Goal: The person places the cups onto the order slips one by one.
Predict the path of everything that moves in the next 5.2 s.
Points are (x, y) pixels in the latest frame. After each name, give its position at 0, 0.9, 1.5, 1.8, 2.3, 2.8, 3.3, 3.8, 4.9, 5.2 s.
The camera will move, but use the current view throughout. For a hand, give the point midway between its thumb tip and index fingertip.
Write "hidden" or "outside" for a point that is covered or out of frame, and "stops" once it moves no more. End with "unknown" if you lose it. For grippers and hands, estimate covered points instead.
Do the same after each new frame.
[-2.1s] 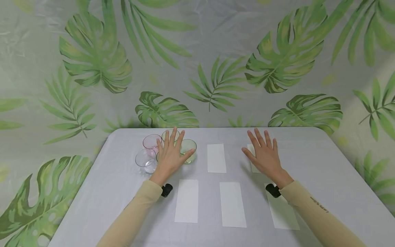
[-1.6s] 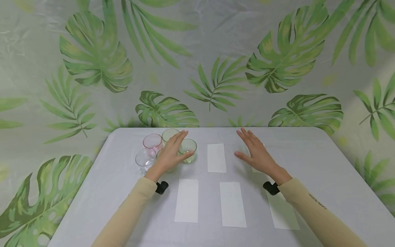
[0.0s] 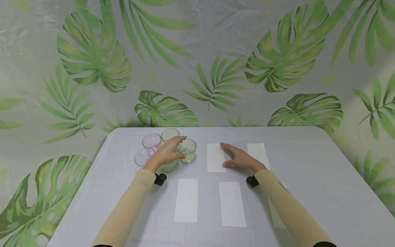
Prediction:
green glass cup: (187, 150) (197, 149) (214, 149) stops
left hand: (189, 146) (200, 145) (216, 145) (218, 146) (219, 145) (210, 146) (194, 148) (176, 150) (171, 155) (171, 155)
right hand: (224, 153) (224, 155) (225, 155) (225, 155) (224, 155) (225, 154) (229, 153) (243, 153) (263, 155) (263, 156)

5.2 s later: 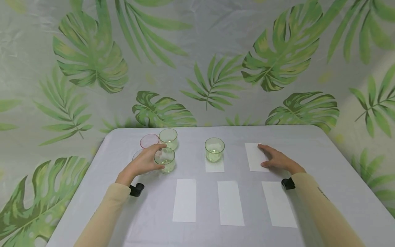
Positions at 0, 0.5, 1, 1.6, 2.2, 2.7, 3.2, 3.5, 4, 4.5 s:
green glass cup: (165, 160) (178, 161) (202, 162) (230, 156) (248, 153) (253, 151) (258, 150) stops
left hand: (169, 156) (182, 157) (205, 158) (233, 153) (252, 148) (256, 145) (261, 145) (263, 145) (263, 144) (256, 142)

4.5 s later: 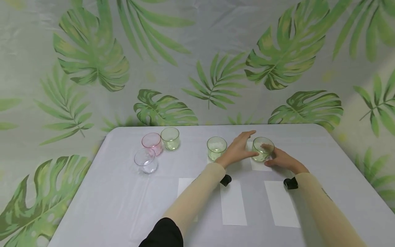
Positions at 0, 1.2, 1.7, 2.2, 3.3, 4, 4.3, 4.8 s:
clear glass cup: (146, 161) (146, 161) (146, 161) (146, 161) (146, 162) (171, 165) (186, 166) (210, 170)
left hand: (258, 141) (183, 147) (154, 153) (147, 158) (146, 159) (170, 163) (184, 164) (208, 167)
right hand: (264, 154) (278, 163) (283, 172) (285, 187) (287, 200) stops

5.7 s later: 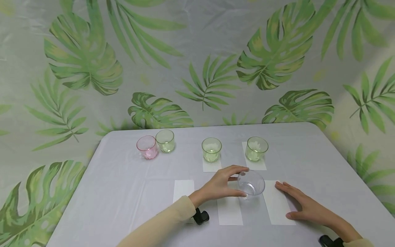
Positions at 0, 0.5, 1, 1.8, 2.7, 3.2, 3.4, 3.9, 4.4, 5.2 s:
clear glass cup: (251, 185) (271, 189) (282, 194) stops
left hand: (249, 181) (269, 185) (280, 189) (277, 186) (214, 157) (166, 144) (154, 144) (146, 144) stops
right hand: (280, 197) (282, 197) (281, 197) (284, 196) (283, 185) (262, 184) (253, 186) (240, 188) (235, 196) (235, 201)

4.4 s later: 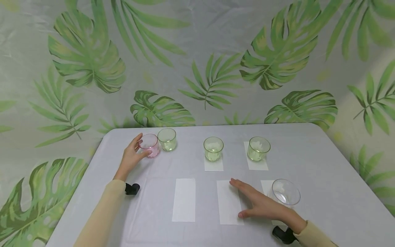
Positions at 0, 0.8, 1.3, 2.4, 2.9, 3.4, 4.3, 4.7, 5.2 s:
pink glass cup: (149, 145) (147, 148) (152, 153) (182, 170) (199, 175) (217, 183) (232, 194) stops
left hand: (150, 142) (149, 144) (154, 150) (184, 167) (200, 172) (218, 180) (234, 191) stops

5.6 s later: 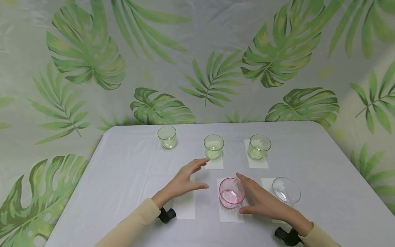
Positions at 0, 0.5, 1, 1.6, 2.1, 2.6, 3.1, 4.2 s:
green glass cup: (167, 137) (167, 137) (167, 137) (167, 137) (167, 140) (165, 149) (167, 165) (179, 188)
left hand: (211, 171) (173, 140) (168, 134) (170, 132) (170, 136) (168, 144) (169, 161) (182, 183)
right hand: (239, 191) (231, 188) (208, 186) (191, 191) (188, 193) (191, 194) stops

